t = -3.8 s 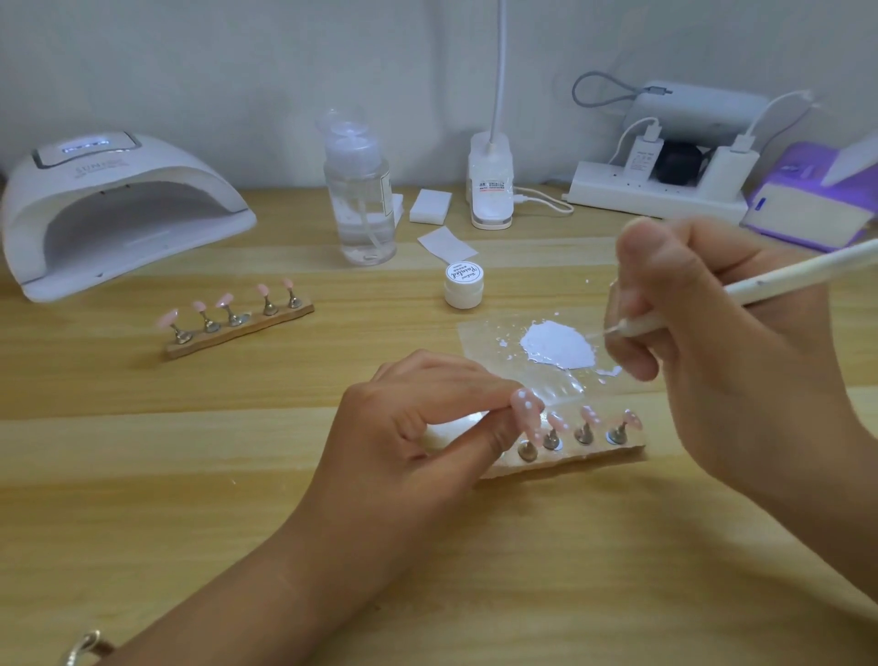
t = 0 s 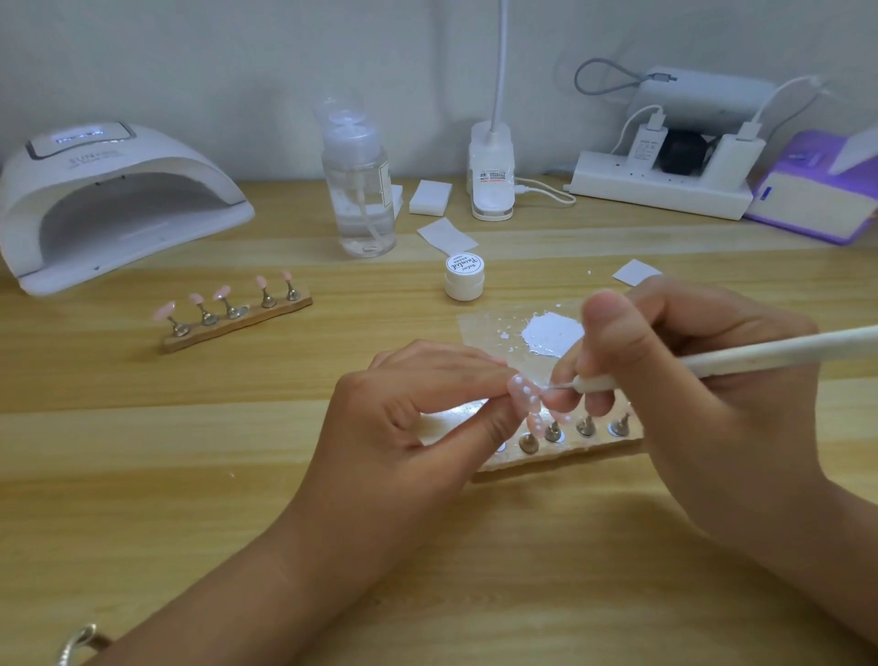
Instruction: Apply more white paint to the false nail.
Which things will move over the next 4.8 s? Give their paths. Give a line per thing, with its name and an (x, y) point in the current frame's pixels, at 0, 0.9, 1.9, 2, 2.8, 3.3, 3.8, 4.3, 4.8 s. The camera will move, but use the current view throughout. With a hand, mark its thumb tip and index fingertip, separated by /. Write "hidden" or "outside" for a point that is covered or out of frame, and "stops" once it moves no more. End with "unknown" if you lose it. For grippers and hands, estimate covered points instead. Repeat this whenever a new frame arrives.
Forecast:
white dotting tool: hidden (755, 321) (747, 375) (749, 371) (781, 351) (671, 440) (657, 447) (667, 429) (678, 426)
large pink dotted false nail on metal stand: hidden (507, 416) (509, 427) (508, 427) (504, 454) (505, 458) (504, 459) (503, 451) (504, 445)
small pink false nail on metal stand: (624, 420) (624, 420) (624, 420) (624, 420) (646, 447) (648, 452) (639, 450) (639, 442) (627, 431)

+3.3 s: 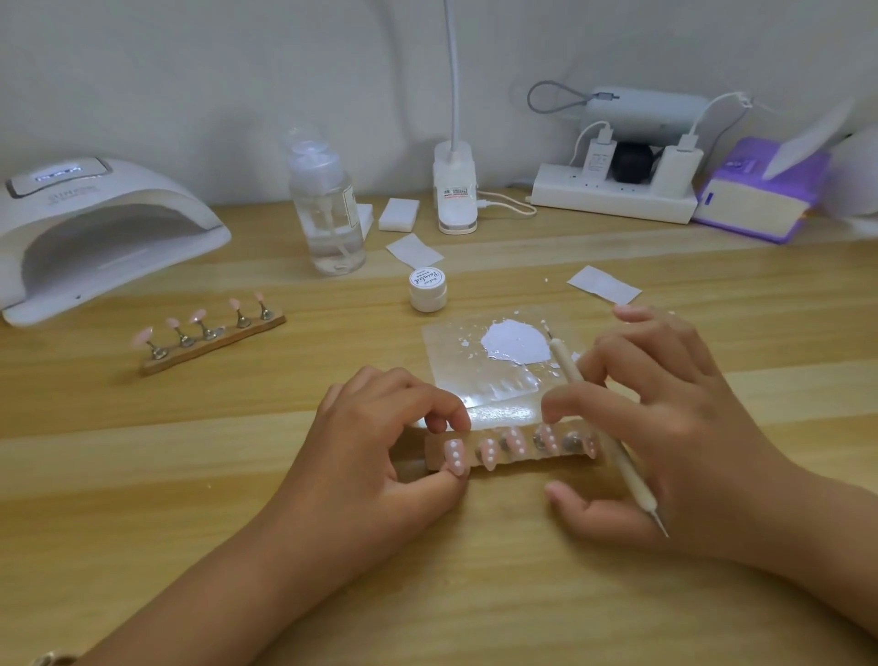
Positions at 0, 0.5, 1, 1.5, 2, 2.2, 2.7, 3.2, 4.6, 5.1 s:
white dotting tool: (606, 431) (595, 439) (603, 421) (613, 419) (621, 415) (621, 412) stops
large pink dotted false nail on metal stand: (456, 456) (455, 457) (453, 449) (453, 444) (451, 436) stops
small pink false nail on metal stand: (589, 444) (584, 443) (584, 435) (579, 427) (572, 418) stops
left hand: (467, 459)/(475, 436) (465, 457)/(474, 436) (467, 458)/(475, 436) (467, 454)/(475, 437) (467, 453)/(475, 438) (467, 454)/(472, 442) (505, 455)/(514, 442) (496, 449)/(507, 438) (452, 453)/(453, 444) (460, 440)/(453, 443)
right hand: (543, 470)/(553, 412) (552, 428)/(546, 413) (544, 436)/(543, 401) (572, 424)/(565, 402) (559, 416)/(559, 382) (560, 419)/(567, 389) (559, 422)/(571, 396) (548, 442)/(542, 387) (553, 418)/(572, 390) (559, 425)/(571, 393)

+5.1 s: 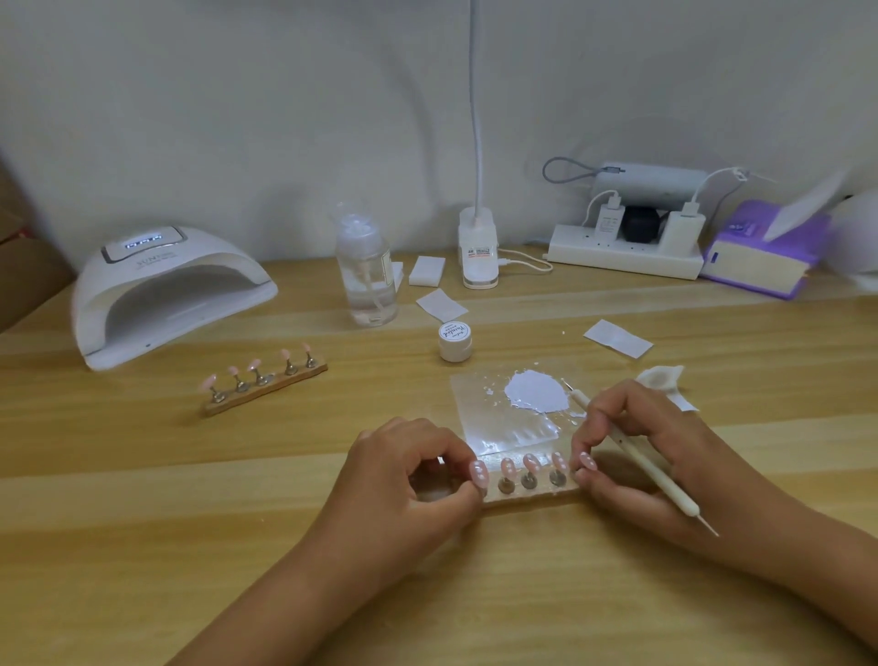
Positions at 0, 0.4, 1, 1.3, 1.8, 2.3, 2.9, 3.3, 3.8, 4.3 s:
white dotting tool: (639, 457) (638, 456) (638, 457) (637, 456) (636, 458) (649, 435) (658, 447) (650, 451) (686, 461) (718, 390)
small pink false nail on metal stand: (587, 461) (587, 461) (587, 461) (588, 461) (587, 462) (589, 463) (591, 469) (591, 471) (593, 471) (533, 468)
wooden holder with dotted nails: (528, 483) (530, 482) (531, 481) (531, 481) (532, 480) (532, 481) (538, 483) (538, 484) (499, 495) (499, 495)
left hand: (489, 483)/(482, 486) (485, 482)/(479, 483) (484, 484)/(487, 483) (485, 485)/(488, 489) (487, 490)/(497, 420) (501, 507)/(493, 483) (505, 505)/(496, 484) (505, 506)/(496, 484) (604, 490)/(599, 437) (551, 464)/(570, 445)
right hand: (579, 471)/(589, 442) (577, 469)/(585, 438) (577, 468)/(584, 438) (577, 469)/(582, 436) (574, 466)/(579, 435) (591, 491)/(613, 409) (596, 476)/(616, 424) (589, 481)/(606, 430) (588, 447)/(612, 415) (664, 405)/(682, 374)

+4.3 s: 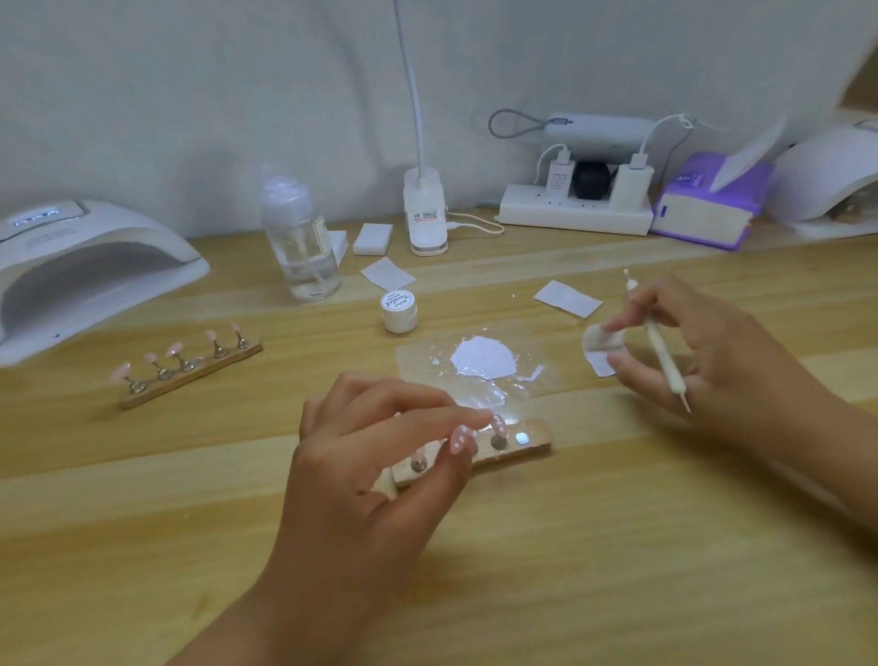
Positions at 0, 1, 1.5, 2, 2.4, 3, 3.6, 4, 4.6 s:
white dotting tool: (658, 343) (628, 436) (606, 477) (589, 509) (598, 482) (584, 501) (581, 499) (639, 359) (578, 240)
small pink false nail on metal stand: (461, 438) (481, 442) (488, 434) (480, 434) (487, 436) hidden hidden (453, 414) (404, 372)
crumpled white wipe: (601, 345) (525, 411) (506, 446) (491, 474) (497, 442) (487, 449) (482, 450) (576, 339) (576, 344)
left hand: (479, 432)/(499, 411) (500, 438)/(499, 434) (493, 438)/(503, 432) (487, 428)/(502, 417) (495, 445)/(513, 432) (498, 445)/(512, 436) (495, 443)/(509, 426) (469, 421)/(473, 412) (419, 380)/(414, 369)
right hand: (607, 362)/(624, 329) (532, 415)/(584, 412) unknown

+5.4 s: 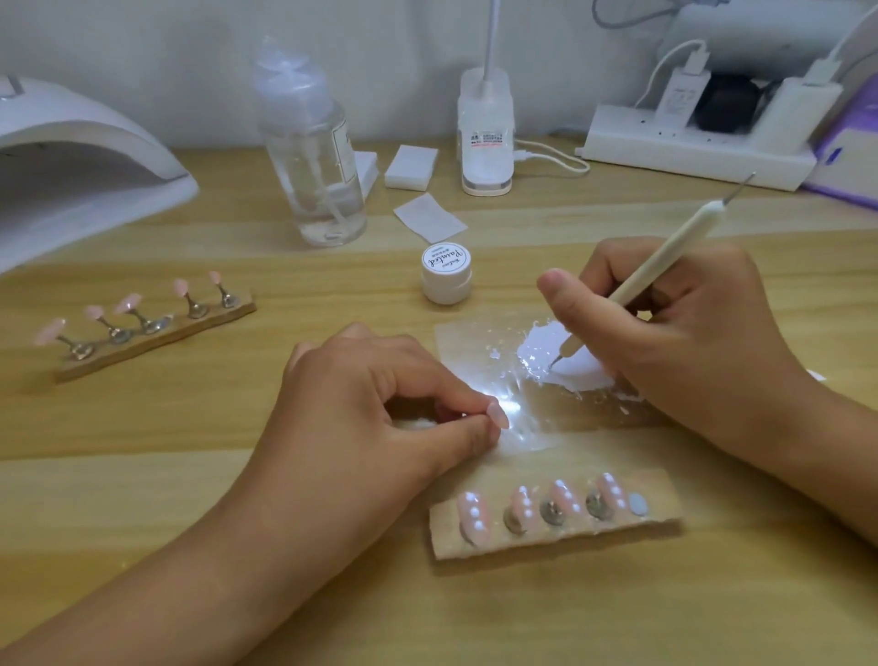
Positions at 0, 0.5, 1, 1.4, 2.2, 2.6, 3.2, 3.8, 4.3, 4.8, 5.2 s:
white dotting tool: (652, 269) (644, 273) (642, 273) (743, 265) (684, 339) (665, 342) (665, 338) (668, 336) (693, 298) (669, 250) (641, 261)
left hand: (525, 425)/(523, 384) (523, 426)/(522, 392) (523, 427)/(522, 389) (525, 421)/(515, 428) (548, 430)/(538, 428) (548, 433)/(544, 431) (548, 433)/(537, 431) (539, 441)/(546, 437) (534, 432)/(526, 432) (520, 434)/(522, 435) (521, 439)/(517, 436)
right hand: (548, 276)/(594, 341) (542, 282)/(590, 344) (544, 281)/(595, 343) (625, 215)/(607, 287) (522, 304)/(568, 379) (512, 308)/(556, 383) (508, 315)/(547, 385) (507, 318)/(547, 390) (560, 237)/(608, 310) (569, 247)/(593, 319) (549, 266)/(581, 332)

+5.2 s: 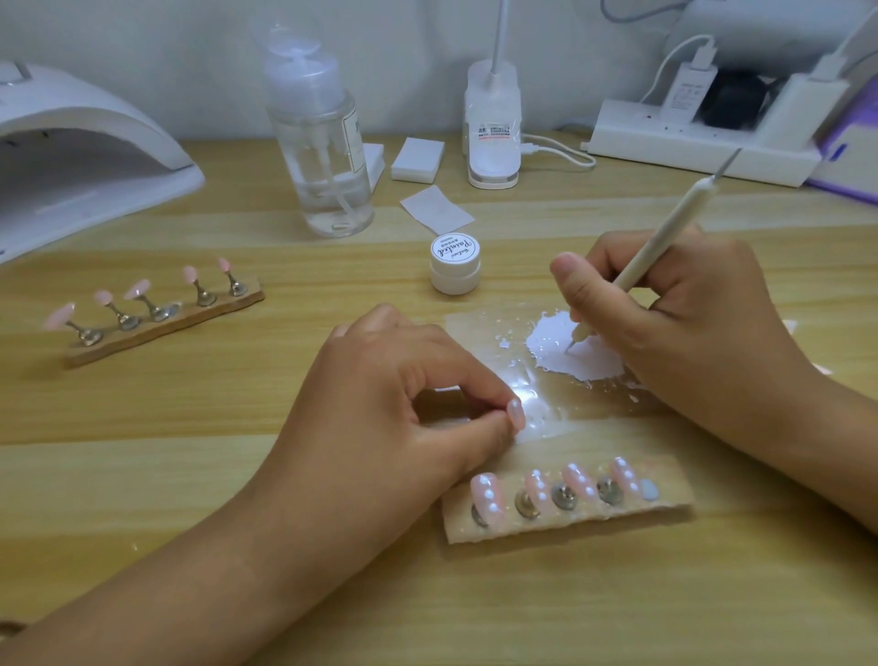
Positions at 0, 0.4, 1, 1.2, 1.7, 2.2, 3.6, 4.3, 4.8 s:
white dotting tool: (653, 249) (656, 245) (668, 242) (680, 238) (765, 285) (737, 305) (727, 304) (761, 209) (679, 247)
small pink false nail on metal stand: (516, 413) (515, 413) (516, 416) (516, 415) (534, 395) (534, 396) (533, 395) (521, 392) (519, 398)
left hand: (533, 423)/(529, 421) (535, 424)/(531, 423) (538, 424)/(533, 421) (540, 424)/(540, 418) (553, 407)/(555, 407) (554, 400)/(556, 401) (551, 404)/(556, 396) (541, 400)/(548, 388) (532, 412)/(544, 403)
right hand: (560, 254)/(592, 320) (560, 253)/(593, 321) (578, 240)/(610, 317) (588, 228)/(605, 309) (588, 247)/(615, 336) (542, 283)/(573, 357) (525, 302)/(557, 367) (576, 216)/(608, 272) (577, 230)/(584, 317)

